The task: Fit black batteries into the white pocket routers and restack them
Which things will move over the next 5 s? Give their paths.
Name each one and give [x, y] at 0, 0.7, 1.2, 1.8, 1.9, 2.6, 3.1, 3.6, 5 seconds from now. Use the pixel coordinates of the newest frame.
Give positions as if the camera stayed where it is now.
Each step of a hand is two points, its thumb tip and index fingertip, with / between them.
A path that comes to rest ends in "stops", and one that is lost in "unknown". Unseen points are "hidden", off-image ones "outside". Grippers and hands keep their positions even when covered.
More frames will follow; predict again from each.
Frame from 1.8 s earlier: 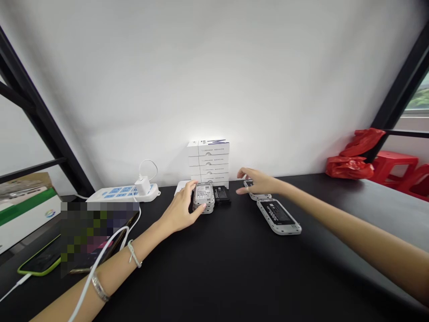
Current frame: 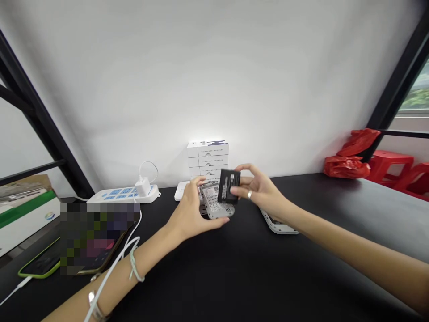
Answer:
white pocket router: [278, 224] [278, 224] [274, 214] [244, 237] [243, 235] [205, 191] [203, 185] stops
white pocket router: [214, 199] [203, 193] [204, 194] [206, 197] stops
black battery: [277, 220] [277, 220] [274, 210] [242, 231] [243, 225] [225, 186] [221, 189] stops
black battery: [229, 186] [222, 191] stops
left hand: [223, 220]/[203, 179] [206, 199]/[194, 176] [220, 214]/[220, 199] [250, 267]/[235, 208] [248, 263]/[233, 206] [208, 199]/[197, 176] [196, 190]/[192, 182] [189, 207]/[178, 218] [190, 210]/[180, 220]
right hand: [233, 187]/[235, 172] [221, 186]/[228, 184] [288, 237]/[262, 197] [233, 237]/[236, 215] [235, 234]/[241, 210] [223, 185]/[232, 177] [241, 190]/[246, 190] [249, 200]/[257, 203] [252, 199]/[253, 201]

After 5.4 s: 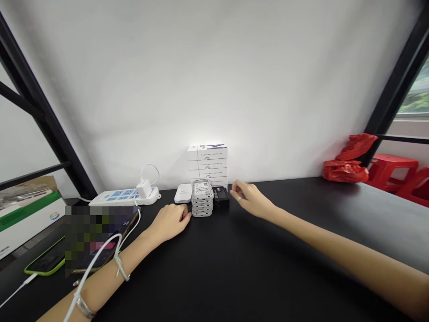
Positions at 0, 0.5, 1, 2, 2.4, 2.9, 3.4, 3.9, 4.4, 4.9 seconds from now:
white pocket router: [202, 189] [209, 186] [232, 222] [230, 227] [230, 227] [230, 227] [231, 225] [231, 226] [247, 200] [237, 194]
black battery: [221, 192] [221, 192] [221, 192] [220, 193] [227, 196] [230, 217] [230, 221] [230, 223] [246, 197] [237, 192]
left hand: [188, 213]/[181, 220] [186, 212]/[185, 213] [188, 200]/[177, 212] [231, 245]/[204, 244] [231, 245]/[204, 244] [230, 244]/[204, 243] [230, 242]/[204, 243] [225, 240]/[203, 244] [214, 234]/[201, 242] [215, 234]/[201, 242]
right hand: [233, 192]/[236, 194] [218, 187]/[220, 179] [242, 217]/[244, 211] [223, 194]/[228, 188] [232, 198]/[231, 188] [233, 219]/[230, 203] [235, 239]/[229, 211] [238, 249]/[225, 209] [250, 210]/[242, 187] [238, 197]/[237, 180]

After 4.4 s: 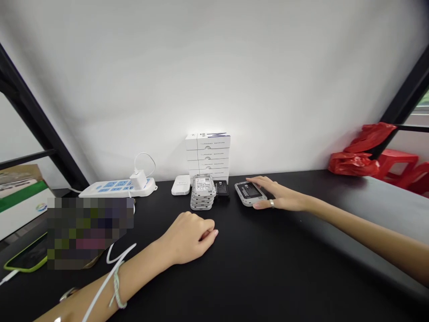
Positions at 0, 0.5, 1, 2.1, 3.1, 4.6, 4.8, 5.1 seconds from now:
white pocket router: [250, 193] [240, 187] stops
white pocket router: [203, 186] [203, 186] [206, 188] [229, 221] [229, 221] hidden hidden [257, 183]
black battery: [249, 191] [239, 185] stops
black battery: [221, 187] [221, 187] hidden [220, 188] [228, 212] hidden hidden hidden
left hand: [214, 230]/[199, 238] [215, 230]/[199, 239] [217, 231]/[200, 240] [226, 240]/[202, 238] [226, 240]/[202, 239] [217, 222]/[200, 235] stops
right hand: [253, 205]/[245, 179] [241, 191]/[239, 172] [216, 186]/[220, 182] [221, 198]/[216, 184] [232, 224]/[225, 202] unknown

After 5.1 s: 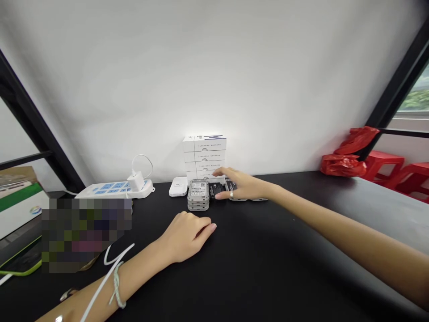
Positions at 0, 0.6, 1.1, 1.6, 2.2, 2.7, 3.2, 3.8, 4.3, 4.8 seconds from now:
white pocket router: [198, 191] [202, 196] [206, 198] [225, 221] [226, 221] [226, 221] [226, 221] [226, 221] [234, 227] [250, 219]
black battery: [216, 189] [216, 189] [216, 189] [216, 189] [217, 190] [218, 191] [221, 190] [224, 213] [233, 222] [249, 214]
left hand: [215, 223]/[199, 235] [214, 225]/[199, 237] [215, 225]/[199, 237] [221, 241]/[200, 238] [221, 242]/[199, 239] [222, 241]/[200, 238] [221, 243]/[199, 239] [221, 242]/[199, 240] [224, 245]/[199, 238] [223, 242]/[199, 239]
right hand: [219, 198]/[215, 177] [209, 211]/[203, 177] [214, 214]/[205, 176] [236, 241]/[221, 198] [218, 200]/[210, 181] [219, 200]/[210, 182] [222, 203]/[216, 177] [232, 235]/[222, 203] [242, 252]/[227, 213] [257, 239]/[243, 206]

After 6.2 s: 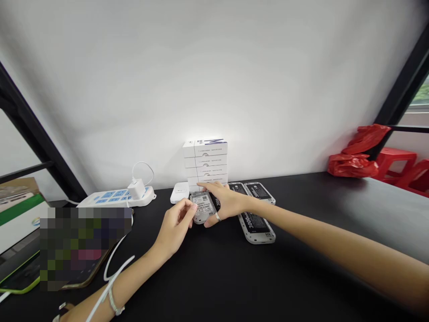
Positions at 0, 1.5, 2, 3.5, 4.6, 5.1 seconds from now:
white pocket router: [204, 207] [229, 241] [228, 238] [282, 222] [278, 227] [278, 227]
white pocket router: [200, 216] [200, 216] [200, 216] [200, 216] [216, 215] [224, 229]
black battery: hidden [227, 222] [228, 233] [280, 219] [276, 223] [276, 223]
left hand: [199, 205]/[194, 216] [228, 269]/[210, 224] [228, 268]/[213, 220] [214, 234]/[198, 242] [214, 233]/[201, 208] [221, 250]/[211, 202]
right hand: [208, 230]/[199, 184] [234, 242]/[228, 207] [231, 269]/[221, 224] [293, 243]/[276, 210] [221, 237]/[207, 188] [229, 209]/[218, 191]

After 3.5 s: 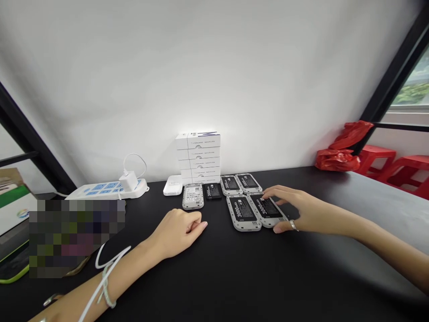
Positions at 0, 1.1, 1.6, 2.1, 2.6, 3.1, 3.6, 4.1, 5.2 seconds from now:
white pocket router: [193, 197] [204, 205] [212, 217] [204, 217] [201, 219] [204, 213] [203, 212] [238, 187] [250, 182]
black battery: [211, 191] hidden [212, 191] [212, 191] [208, 191] [204, 201] [204, 209] [238, 186] [250, 179]
left hand: [205, 223]/[189, 231] [204, 222]/[193, 198] [210, 238]/[202, 193] [200, 238]/[200, 197] [197, 238]/[199, 198] [203, 231]/[197, 192] [203, 232]/[197, 192] [204, 227]/[199, 193] [211, 235]/[195, 240]
right hand: [278, 230]/[264, 200] [211, 225]/[199, 180] [220, 200]/[210, 183] [215, 201]/[206, 178] [215, 202]/[206, 179] [213, 212]/[208, 187] [206, 237]/[202, 210] [240, 206]/[235, 182] [234, 275]/[245, 275]

